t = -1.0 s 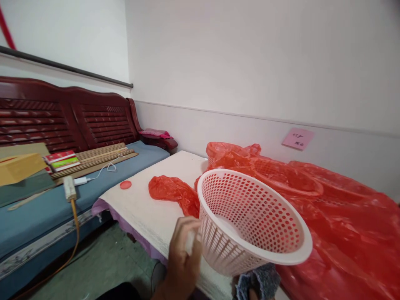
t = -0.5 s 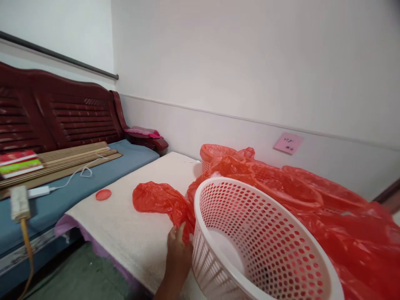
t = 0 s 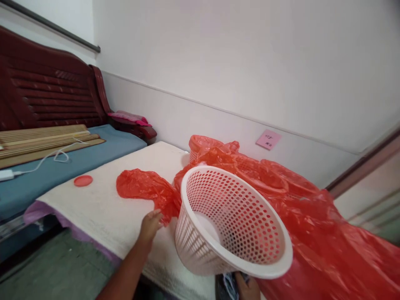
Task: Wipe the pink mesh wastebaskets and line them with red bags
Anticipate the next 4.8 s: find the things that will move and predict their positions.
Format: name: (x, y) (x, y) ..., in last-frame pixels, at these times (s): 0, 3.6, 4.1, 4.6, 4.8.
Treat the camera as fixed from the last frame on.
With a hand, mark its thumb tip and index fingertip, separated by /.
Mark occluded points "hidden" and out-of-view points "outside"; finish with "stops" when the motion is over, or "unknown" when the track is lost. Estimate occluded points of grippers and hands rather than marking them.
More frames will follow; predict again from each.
pale pink mesh wastebasket: (228, 223) (228, 223) (228, 223) (220, 243) (227, 240)
red plastic bag: (150, 190) (247, 214) (266, 221) (265, 233) (261, 212)
left hand: (164, 211)/(164, 210) (200, 197)/(195, 212) (226, 254)/(203, 260) outside outside

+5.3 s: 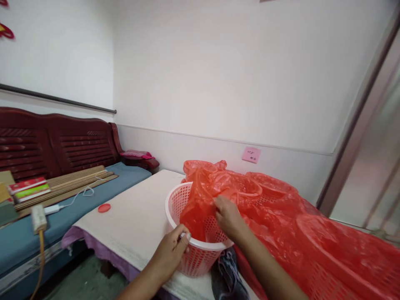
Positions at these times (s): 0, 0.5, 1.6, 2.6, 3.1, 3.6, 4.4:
pale pink mesh wastebasket: (197, 233) (200, 234) (200, 232) (203, 220) (200, 223) (205, 229) (202, 228)
red plastic bag: (201, 204) (202, 202) (213, 206) (212, 206) (211, 209) (214, 217) (201, 214)
left hand: (191, 231)/(190, 241) (189, 228)/(188, 237) (173, 205)/(175, 208) (176, 204)/(175, 205) (178, 203)/(175, 209) unknown
right hand: (217, 207)/(213, 212) (223, 197)/(222, 205) (216, 239)/(217, 240) (217, 241)/(215, 237) (220, 243)/(218, 241) (226, 251)/(222, 248) (215, 237)/(209, 238)

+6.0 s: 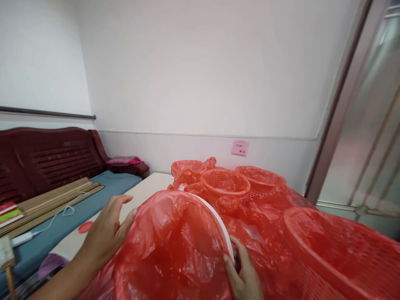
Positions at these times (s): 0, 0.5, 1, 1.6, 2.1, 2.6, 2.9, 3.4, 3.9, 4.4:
pale pink mesh wastebasket: (176, 253) (168, 251) (161, 256) (162, 258) (164, 257) (166, 253) (167, 251) (170, 251) (172, 247) (168, 248)
red plastic bag: (172, 250) (157, 253) (158, 250) (160, 255) (164, 253) (166, 250) (168, 248) (172, 248) (173, 245) (168, 246)
right hand: (225, 252)/(228, 237) (216, 265)/(218, 245) (217, 267)/(218, 246) (218, 262)/(216, 246) (224, 247)/(221, 250) (222, 234)/(221, 230) (217, 223)/(216, 231) (216, 228)/(216, 233) (222, 231)/(220, 232) (214, 238)/(214, 241)

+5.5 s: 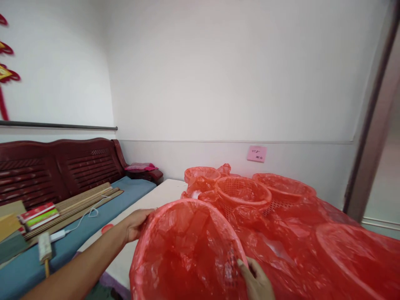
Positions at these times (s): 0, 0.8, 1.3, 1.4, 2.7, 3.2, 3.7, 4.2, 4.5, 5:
pale pink mesh wastebasket: (189, 256) (199, 251) (199, 252) (200, 253) (194, 252) stops
red plastic bag: (189, 253) (200, 243) (198, 241) (199, 242) (192, 226) stops
left hand: (162, 212)/(165, 217) (161, 217)/(158, 222) (166, 234)/(168, 231) (163, 232)/(165, 230) (156, 249)/(156, 241) (159, 247)/(158, 246) (165, 245)/(162, 229) (168, 263)/(170, 256) (181, 251)/(188, 236) (172, 273)/(177, 269)
right hand: (238, 257)/(236, 262) (238, 238)/(238, 239) (238, 236)/(237, 237) (238, 236)/(237, 237) (230, 256)/(231, 257) (231, 257)/(232, 259) (228, 261)/(228, 263) (229, 259)/(228, 262) (226, 252)/(224, 256) (221, 257)/(221, 260)

